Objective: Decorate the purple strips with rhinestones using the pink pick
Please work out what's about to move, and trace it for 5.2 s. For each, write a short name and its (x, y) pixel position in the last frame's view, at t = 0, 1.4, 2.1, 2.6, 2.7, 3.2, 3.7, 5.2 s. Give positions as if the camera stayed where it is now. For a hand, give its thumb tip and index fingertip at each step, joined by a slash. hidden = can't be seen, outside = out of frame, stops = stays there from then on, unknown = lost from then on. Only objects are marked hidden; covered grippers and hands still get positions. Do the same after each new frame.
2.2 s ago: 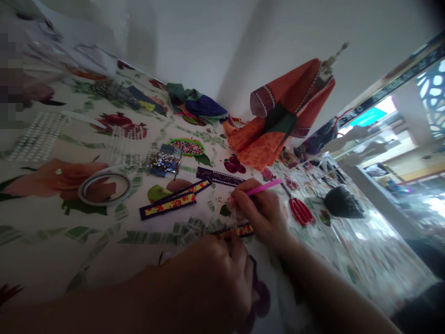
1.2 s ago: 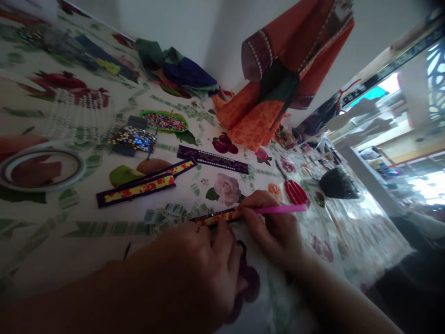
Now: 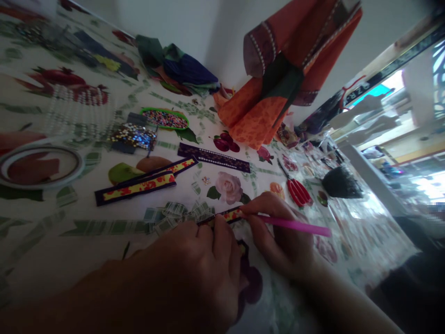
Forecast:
pink pick: (286, 224) (263, 225) (261, 221) (290, 220) (295, 225) (311, 237) (311, 208) (296, 222)
purple strip with yellow floral band: (218, 219) (216, 220) (216, 222) (235, 219) (233, 220) (244, 233) (249, 245) (251, 242)
left hand: (245, 262)/(235, 237) (231, 261)/(227, 243) (236, 258)/(231, 237) (247, 236)/(253, 217) (245, 230)/(253, 208) (241, 225)/(234, 230) (244, 244)/(238, 240) (250, 246)/(255, 246)
right hand: (250, 221)/(242, 217) (238, 210)/(234, 200) (236, 209)/(232, 198) (258, 196)/(247, 189) (262, 198)/(249, 190) (275, 203)/(263, 196) (280, 185)/(268, 182) (262, 242)/(259, 215)

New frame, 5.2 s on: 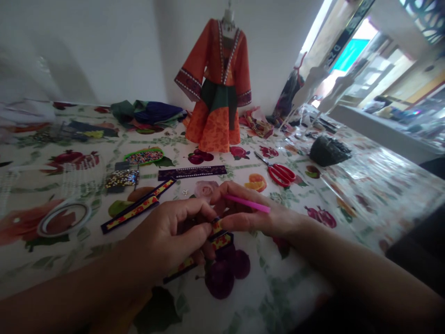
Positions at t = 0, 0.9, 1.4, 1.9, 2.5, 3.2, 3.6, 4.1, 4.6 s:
left hand: (219, 233)/(222, 232) (219, 223)/(215, 235) (223, 222)/(214, 232) (221, 224)/(216, 229) (217, 216)/(210, 230) (218, 229)/(213, 236) (216, 225)/(208, 238) (218, 230)/(210, 236) (220, 225)/(209, 235)

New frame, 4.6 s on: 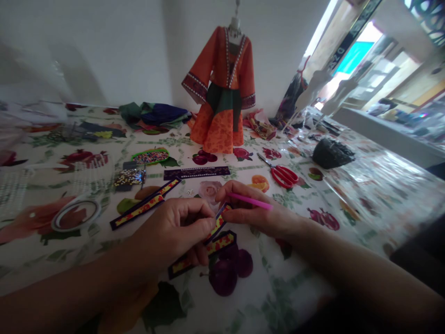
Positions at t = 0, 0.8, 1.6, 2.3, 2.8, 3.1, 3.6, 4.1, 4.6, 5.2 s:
left hand: (223, 224)/(212, 233) (222, 225)/(212, 230) (221, 221)/(212, 231) (221, 223)/(215, 231) (221, 223)/(209, 235) (217, 215)/(207, 229) (218, 217)/(214, 230) (219, 216)/(203, 230) (218, 213)/(209, 230) (219, 223)/(215, 227)
right hand: (222, 220)/(219, 201) (221, 220)/(219, 201) (223, 219)/(220, 200) (223, 220)/(219, 202) (223, 220)/(219, 201) (223, 218)/(220, 201) (222, 219)/(218, 202) (223, 216)/(220, 199) (223, 215)/(220, 198) (222, 209)/(222, 196)

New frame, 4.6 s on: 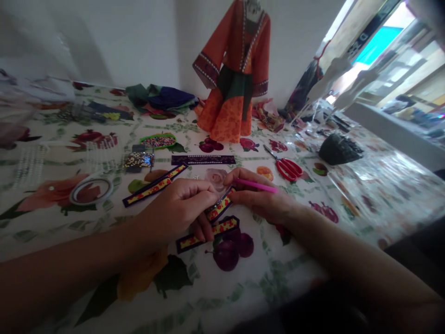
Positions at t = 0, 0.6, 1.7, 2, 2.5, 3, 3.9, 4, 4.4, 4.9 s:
pink pick: (254, 185) (257, 183) (258, 212) (259, 211) (258, 211) (259, 210) (260, 207) (261, 206) (261, 197) (258, 202)
left hand: (225, 196)/(215, 212) (224, 206)/(221, 210) (224, 205)/(222, 216) stops
right hand: (228, 199)/(226, 183) (228, 193)/(228, 182) (229, 206)/(231, 208) (230, 206)/(229, 206) (231, 206)/(231, 208) (229, 206)/(231, 207) (228, 206)/(229, 206) (228, 206)/(230, 207) (228, 198)/(232, 199) (226, 206)/(231, 204)

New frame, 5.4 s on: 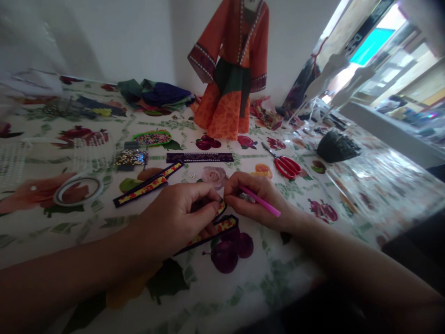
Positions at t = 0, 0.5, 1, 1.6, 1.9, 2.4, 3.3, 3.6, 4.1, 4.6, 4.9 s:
pink pick: (259, 201) (259, 212) (257, 218) (264, 214) (260, 219) (256, 220) (258, 219) (257, 219) (259, 217) (266, 192) (263, 185)
left hand: (224, 205)/(221, 214) (227, 207)/(225, 212) (227, 206)/(225, 216) (226, 204)/(222, 214) (227, 204)/(225, 214) (227, 206)/(225, 215) (229, 209)/(225, 213) (230, 207)/(224, 211) (229, 207)/(223, 210) (228, 207)/(226, 204) (229, 207)/(226, 204)
right hand: (227, 202)/(231, 202) (228, 201)/(228, 205) (226, 202)/(225, 205) (232, 196)/(231, 201) (229, 199)/(229, 205) (227, 200)/(225, 207) (227, 200)/(227, 206) (227, 199)/(227, 204) (229, 199)/(228, 203) (228, 190)/(231, 191) (229, 187)/(229, 186)

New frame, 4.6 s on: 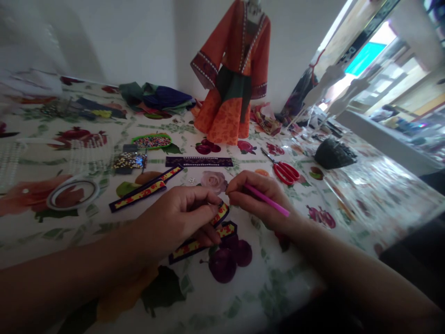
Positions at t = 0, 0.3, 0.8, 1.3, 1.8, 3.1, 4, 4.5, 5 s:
pink pick: (266, 199) (263, 191) (262, 188) (254, 194) stops
left hand: (227, 213)/(225, 210) (229, 213)/(226, 210) (227, 212)/(225, 218) (227, 210)/(226, 223) (224, 211)/(222, 222) (223, 210)/(223, 221) (224, 213)/(221, 224) stops
right hand: (228, 196)/(230, 197) (229, 193)/(229, 192) (230, 189)/(228, 190) (227, 211)/(217, 193) (227, 210)/(218, 194) (226, 217)/(217, 203) (224, 212)/(221, 203) stops

